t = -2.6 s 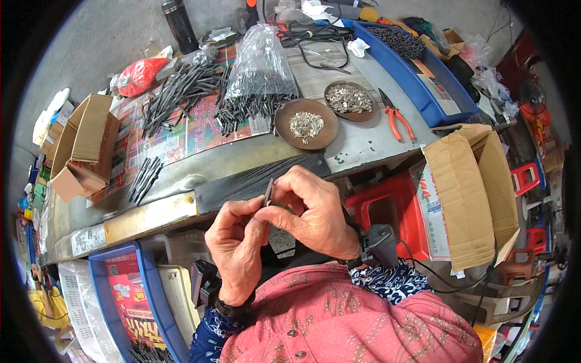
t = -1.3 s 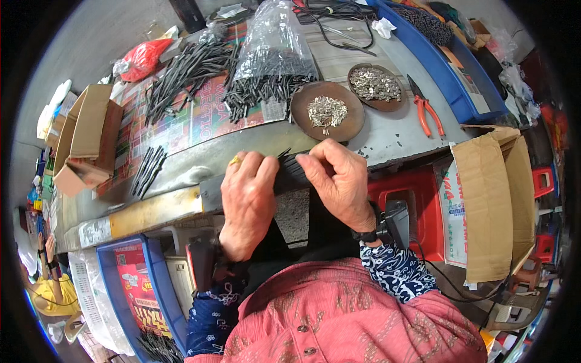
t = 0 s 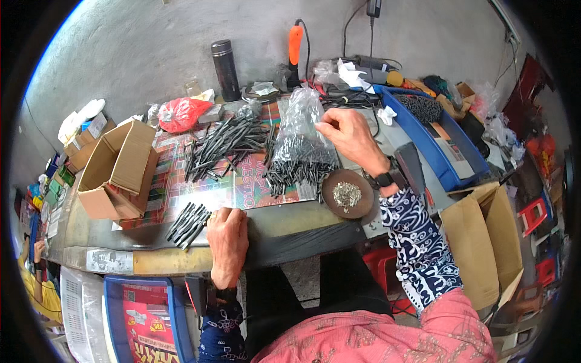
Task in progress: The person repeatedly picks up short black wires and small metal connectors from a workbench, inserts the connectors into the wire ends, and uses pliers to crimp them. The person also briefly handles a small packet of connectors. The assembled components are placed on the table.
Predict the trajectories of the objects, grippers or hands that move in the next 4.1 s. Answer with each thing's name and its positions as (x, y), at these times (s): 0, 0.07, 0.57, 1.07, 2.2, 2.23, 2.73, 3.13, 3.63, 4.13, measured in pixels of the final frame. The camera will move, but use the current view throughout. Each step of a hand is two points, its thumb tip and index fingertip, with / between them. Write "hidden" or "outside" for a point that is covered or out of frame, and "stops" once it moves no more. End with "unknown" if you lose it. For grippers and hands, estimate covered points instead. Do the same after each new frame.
small white and green packet: (262, 88) (262, 88) (262, 88) (262, 88) (264, 89) (264, 88) (244, 91) (229, 187) (272, 236) (307, 250)
left hand: (244, 218)/(242, 218) (244, 220)/(242, 219) (252, 227)/(248, 223) (255, 232)/(250, 224) (252, 231)/(248, 220) (252, 231)/(247, 220) (247, 225)/(243, 221) (252, 212)/(253, 196) (284, 249)/(282, 232) (299, 257)/(295, 243)
right hand: (317, 124)/(326, 127) (308, 116)/(317, 118) (279, 93)/(283, 90) (280, 92)/(284, 92) (268, 94)/(281, 91) (269, 93)/(281, 90) (259, 97)/(263, 96) (264, 199)/(261, 189) (290, 235)/(290, 217) (328, 231)/(327, 208)

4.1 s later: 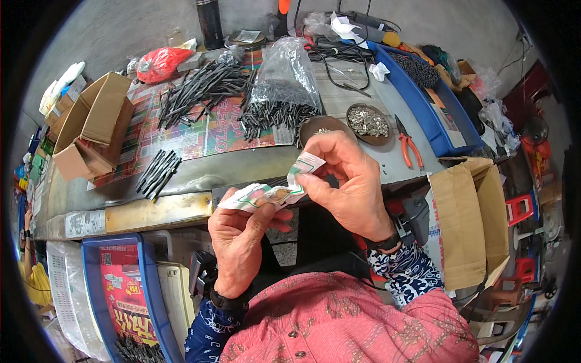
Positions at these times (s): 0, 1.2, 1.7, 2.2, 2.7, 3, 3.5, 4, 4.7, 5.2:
small white and green packet: (271, 191) (276, 198) (276, 203) (272, 202) (272, 203) (268, 197) (270, 195) (275, 194) (277, 202) (277, 203)
left hand: (267, 204)/(265, 189) (276, 208)/(270, 206) (278, 211)/(271, 210) (275, 211)/(270, 210) (277, 212)/(271, 207) (276, 212)/(267, 190) (274, 212)/(270, 188) (277, 211)/(277, 192) (278, 213)/(277, 198) (276, 214)/(274, 199)
right hand: (301, 175)/(300, 148) (303, 201)/(301, 187) (301, 203)/(297, 187) (302, 205)/(294, 189) (302, 211)/(292, 198) (301, 209)/(292, 195) (300, 207)/(297, 193) (303, 204)/(296, 193) (301, 209)/(296, 203) (302, 210)/(302, 201)

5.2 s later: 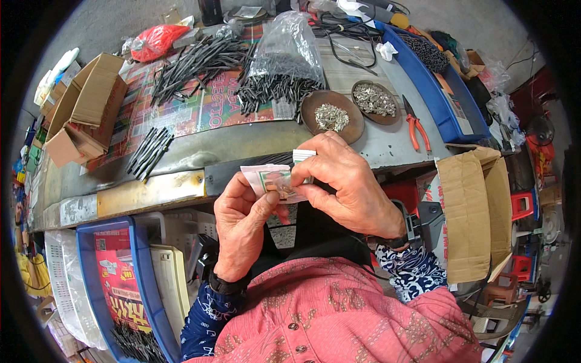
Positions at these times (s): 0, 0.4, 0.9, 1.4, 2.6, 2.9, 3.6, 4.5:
right hand: (303, 189)/(303, 179) (309, 185)/(307, 172) outside/(352, 360) (321, 209)/(307, 195) (300, 199)/(304, 187) (303, 202)/(306, 188) (304, 195)/(307, 185) (301, 183)/(303, 175)

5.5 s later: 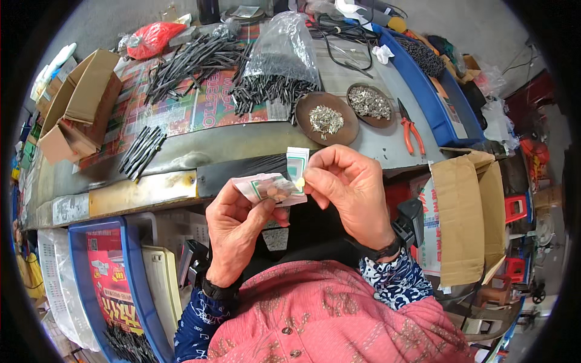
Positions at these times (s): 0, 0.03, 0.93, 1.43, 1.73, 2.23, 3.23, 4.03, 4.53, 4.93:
small white and green packet: (273, 186) (273, 186) (245, 172) (259, 39) outside (256, 6) (249, 8) stops
left hand: (271, 200)/(267, 178) (270, 200)/(267, 178) (241, 185)/(238, 165) (221, 149)/(219, 130) (219, 157)/(223, 146) (217, 159)/(223, 148) (223, 148)/(226, 144) (166, 100)/(168, 95) (161, 93)/(163, 85) (157, 90)/(158, 88)
right hand: (307, 171)/(304, 172) (308, 172)/(306, 174) (283, 204)/(287, 167) (289, 49)/(292, 53) (274, 4)/(278, 8) (263, 10)/(264, 12) (304, 29)/(304, 27) (342, 141)/(339, 129) (336, 146)/(333, 138) (342, 144)/(342, 138)

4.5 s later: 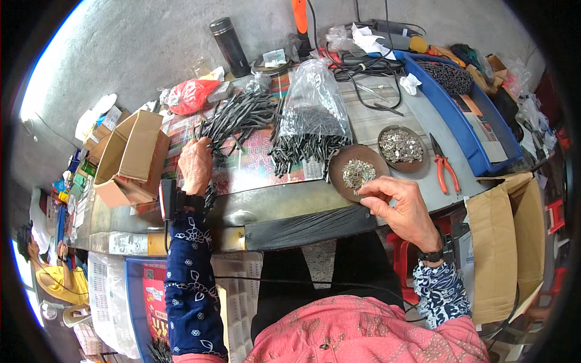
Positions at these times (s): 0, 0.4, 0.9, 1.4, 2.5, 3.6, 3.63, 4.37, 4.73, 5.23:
long black plastic stick: hidden (195, 135) (210, 143) (265, 200) (303, 250) (321, 268) (321, 268) (319, 266) (316, 264) (315, 255)
tiny metal connector: hidden hidden hidden hidden (356, 203) (323, 247) (322, 247) (319, 249) (316, 249) (315, 250)
left hand: (208, 149)/(208, 142) (203, 146)/(205, 144) (221, 141)/(222, 138) (264, 203)/(264, 199) (303, 255)/(304, 235) (321, 274)/(322, 251) (321, 274)/(322, 251) (320, 274)/(322, 252) (317, 272)/(319, 249) (318, 263)/(320, 254)
right hand: (365, 201)/(363, 193) (372, 197)/(372, 191) (364, 205)/(366, 188) (358, 204)/(362, 192) (360, 205)/(363, 201) (328, 248)/(329, 242) (329, 248)/(330, 243) (326, 250)/(328, 246) (322, 249)/(324, 245) (321, 252)/(317, 246)

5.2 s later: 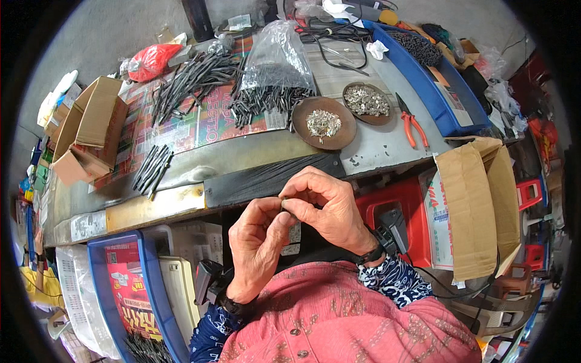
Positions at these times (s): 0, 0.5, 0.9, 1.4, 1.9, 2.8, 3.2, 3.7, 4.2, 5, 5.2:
long black plastic stick: (282, 207) (267, 199) (257, 196) (258, 196) (259, 201) (281, 215) (282, 218) (283, 219) (284, 220) (284, 218) (288, 213)
short black plastic piece: hidden hidden hidden hidden (275, 138) (286, 206) (289, 209) (288, 212) (287, 212) (286, 215) (290, 209)
left hand: (286, 215)/(287, 206) (267, 202)/(265, 207) (256, 199)/(255, 204) (255, 200)/(257, 202) (257, 203)/(258, 209) (277, 217)/(277, 224) (280, 221)/(277, 226) (282, 222)/(280, 225) (281, 223)/(280, 226) (281, 222)/(280, 230) (284, 218)/(283, 222)
right hand: (288, 203)/(284, 197) (289, 168)/(292, 162) (294, 127)/(289, 118) (286, 124)/(288, 127) (278, 132)/(274, 129) (291, 193)/(285, 185) (294, 195)/(288, 188) (293, 197)/(287, 192) (290, 202)/(284, 194) (288, 204)/(287, 200) (292, 199)/(288, 190)

